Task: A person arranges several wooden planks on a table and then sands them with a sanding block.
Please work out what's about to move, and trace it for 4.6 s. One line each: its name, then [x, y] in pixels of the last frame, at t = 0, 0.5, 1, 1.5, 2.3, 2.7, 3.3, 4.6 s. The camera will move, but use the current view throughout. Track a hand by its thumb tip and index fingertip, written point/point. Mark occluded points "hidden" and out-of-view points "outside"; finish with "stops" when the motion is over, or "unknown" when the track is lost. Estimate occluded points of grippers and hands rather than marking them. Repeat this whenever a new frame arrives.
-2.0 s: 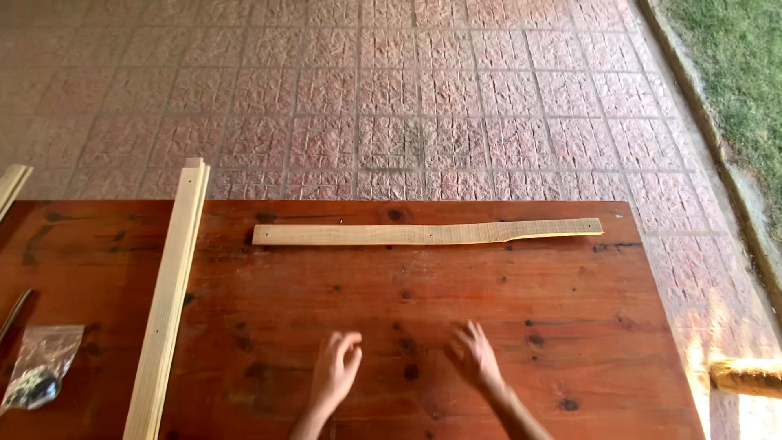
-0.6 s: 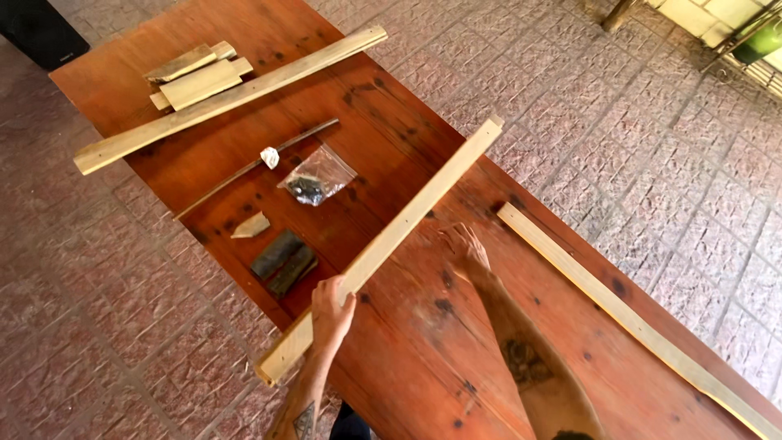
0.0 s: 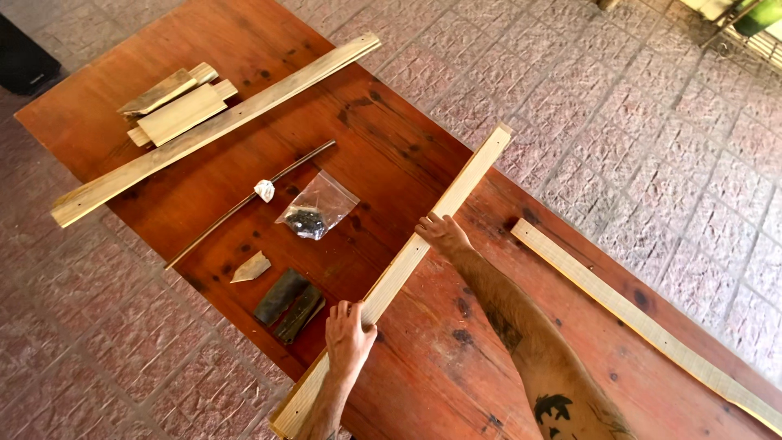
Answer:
pale straight wooden plank: [412, 253] [487, 327] outside outside [634, 397] [631, 364] [626, 358] [628, 346]
left hand: [373, 328]/[360, 304] [390, 409]/[391, 382] outside outside [571, 369]/[586, 352] [576, 336]/[587, 319] [570, 328]/[580, 311] outside
right hand: [439, 242]/[424, 233] [491, 334]/[483, 316] outside outside outside/[674, 418] [659, 403]/[666, 380] [659, 398]/[661, 372] outside

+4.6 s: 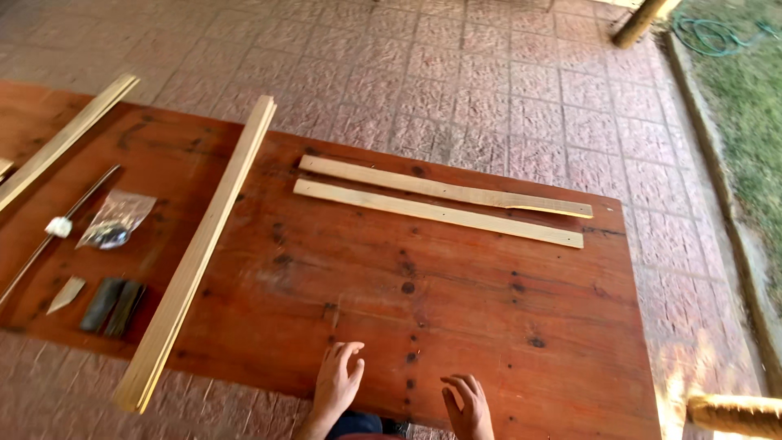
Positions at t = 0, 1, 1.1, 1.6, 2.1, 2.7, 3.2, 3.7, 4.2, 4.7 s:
darker rough-sawn wooden plank: [203, 240] [203, 240] [203, 240] [217, 217] [220, 210] [353, 305] [421, 372] [428, 354] [431, 265] [433, 254]
left hand: [359, 359]/[362, 344] [184, 316]/[173, 306] [187, 308]/[170, 296] [201, 288]/[177, 269] [194, 288]/[174, 267] [264, 355]/[271, 324] [339, 376]/[357, 349] [353, 353]/[367, 323] [363, 266]/[369, 243] [371, 252]/[375, 231]
right hand: [444, 386]/[441, 377] [244, 233]/[237, 227] [234, 225]/[226, 217] [240, 199]/[220, 200] [237, 197]/[223, 197] [374, 306]/[362, 280] [457, 391]/[455, 359] [468, 378]/[461, 344] [455, 280]/[452, 257] [459, 265]/[453, 244]

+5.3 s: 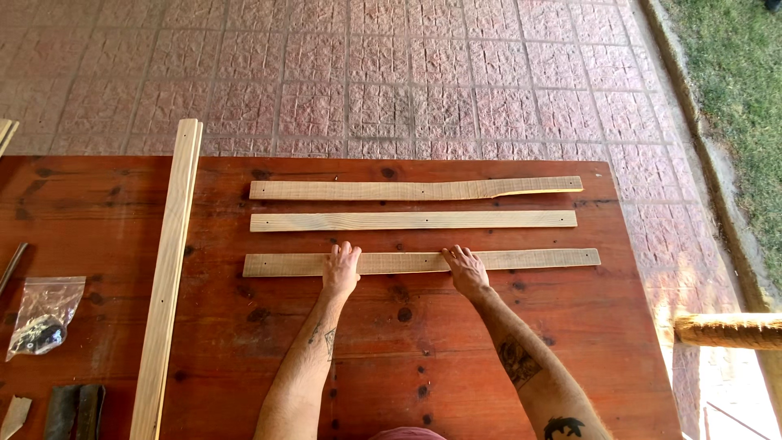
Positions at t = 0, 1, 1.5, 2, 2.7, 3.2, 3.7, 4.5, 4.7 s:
pale grained wooden plank: [165, 277] [165, 277] [165, 277] [165, 277] [176, 293] [182, 297] [320, 378] [427, 362] [426, 323]
left hand: [357, 279]/[357, 255] [404, 399]/[401, 382] [342, 433]/[338, 417] [165, 421]/[153, 408] [169, 347]/[138, 337] [166, 360]/[141, 350] [262, 434]/[261, 405] [373, 386]/[376, 365] [377, 345]/[378, 324]
right hand: [457, 271]/[444, 253] [475, 416]/[466, 409] [413, 411]/[403, 409] [223, 328]/[218, 322] [191, 256]/[163, 256] [206, 262]/[166, 265] [352, 370]/[333, 344] [475, 380]/[465, 355] [470, 341]/[462, 316]

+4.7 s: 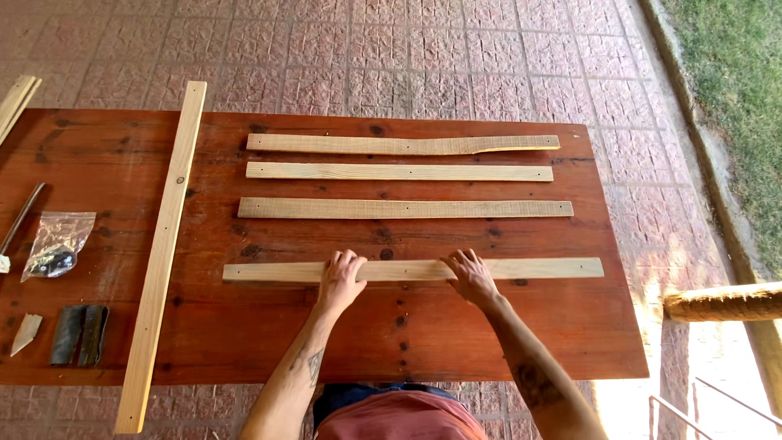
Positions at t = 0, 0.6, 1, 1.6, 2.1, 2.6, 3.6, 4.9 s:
pale grained wooden plank: [409, 270] [411, 252] stops
pale wooden plank with knot: [162, 247] [162, 247] [162, 247] [162, 247] [162, 247] [162, 247] [171, 234] [310, 310]
left hand: [362, 284]/[363, 265] [367, 265]/[368, 245] [366, 266]/[367, 246] [365, 264]/[365, 244] [380, 330]/[380, 322] [341, 345]/[340, 336] [169, 284]/[136, 269] [260, 353]/[257, 319]
right hand: [449, 283]/[441, 259] [447, 263]/[440, 241] [446, 264]/[437, 243] [443, 264]/[436, 240] [434, 324]/[432, 304] [388, 324]/[380, 313] [199, 190]/[180, 187] [366, 294]/[351, 268]

